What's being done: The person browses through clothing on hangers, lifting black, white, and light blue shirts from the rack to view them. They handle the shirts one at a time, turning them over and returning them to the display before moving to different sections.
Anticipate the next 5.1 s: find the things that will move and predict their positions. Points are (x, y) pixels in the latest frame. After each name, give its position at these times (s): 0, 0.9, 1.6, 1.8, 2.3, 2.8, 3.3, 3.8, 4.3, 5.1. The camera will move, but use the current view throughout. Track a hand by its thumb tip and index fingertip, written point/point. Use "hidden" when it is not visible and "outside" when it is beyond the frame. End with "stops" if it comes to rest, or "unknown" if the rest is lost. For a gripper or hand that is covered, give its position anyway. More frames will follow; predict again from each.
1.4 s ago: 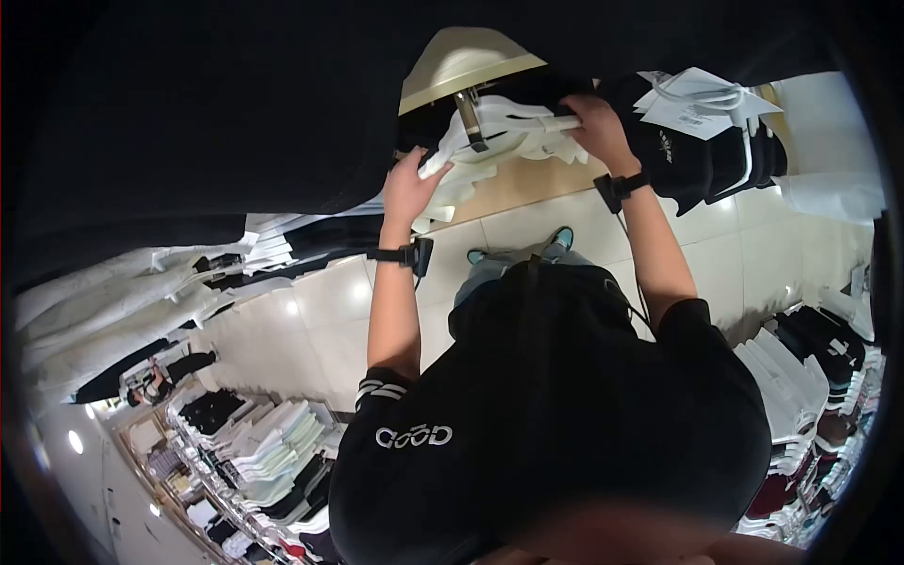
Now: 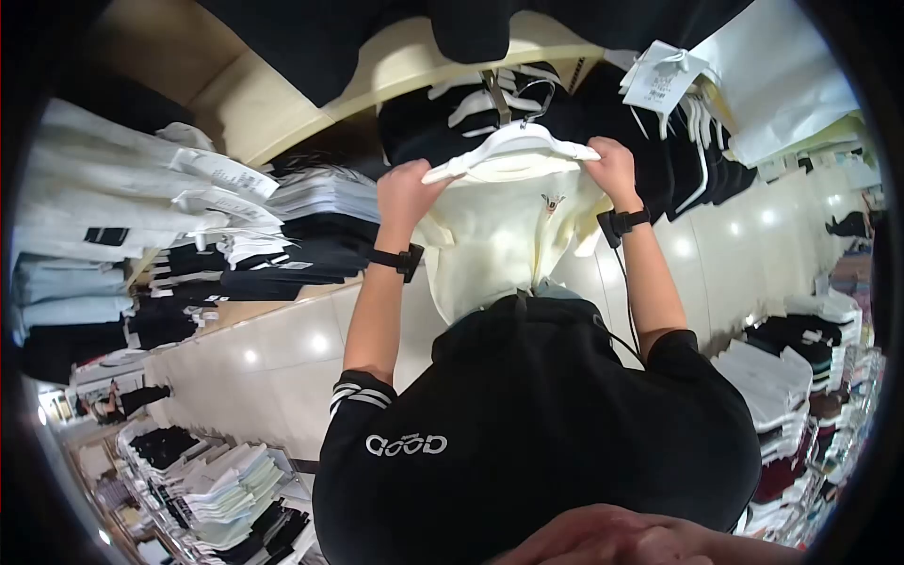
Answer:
cream T-shirt on white hanger: (508, 219) (529, 238) (524, 196) (509, 163) (509, 163) (509, 164) (510, 183) (479, 173) stops
dark navy T-shirt on white hanger: (487, 116) (487, 116) (487, 116) (510, 107) (499, 114) (613, 172) (627, 276) (526, 375) (367, 330) (315, 263)
left hand: (455, 180)/(425, 182) (481, 280)/(466, 284) (460, 179)/(439, 185) (433, 143)/(413, 139) (450, 135)/(427, 128) (481, 176)/(463, 168) (563, 265)/(546, 226) (490, 356)/(478, 344) (314, 332)/(298, 329) (258, 273)/(250, 267)
right hand: (583, 155)/(592, 156) (586, 200)/(589, 192) (566, 150)/(570, 142) (567, 120)/(570, 108) (549, 117)/(554, 110) (638, 180)/(642, 179) (665, 297)/(672, 300) (602, 359)/(611, 358) (400, 282)/(412, 277) (333, 247)/(334, 232)

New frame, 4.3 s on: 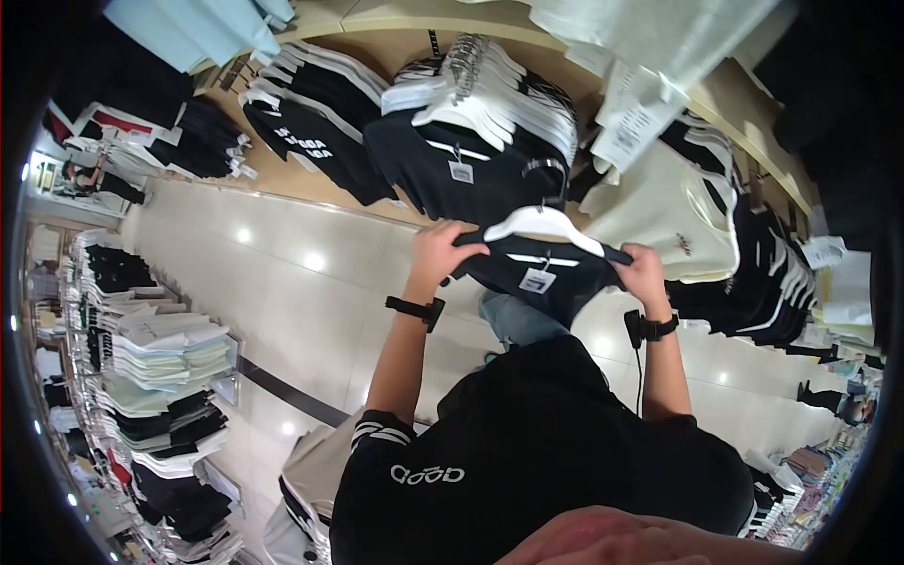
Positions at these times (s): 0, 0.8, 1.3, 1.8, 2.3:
dark navy T-shirt on white hanger: (540, 282) (477, 185) (454, 182) (467, 188) (467, 188)
left hand: (490, 250)/(464, 236) (428, 150)/(413, 139) (378, 156)/(376, 148) (302, 190)/(304, 188) (252, 116)/(245, 107)
right hand: (610, 259)/(622, 262) (536, 185)/(548, 173) (436, 166)/(458, 153) (410, 236)/(421, 234) (305, 151)/(317, 144)

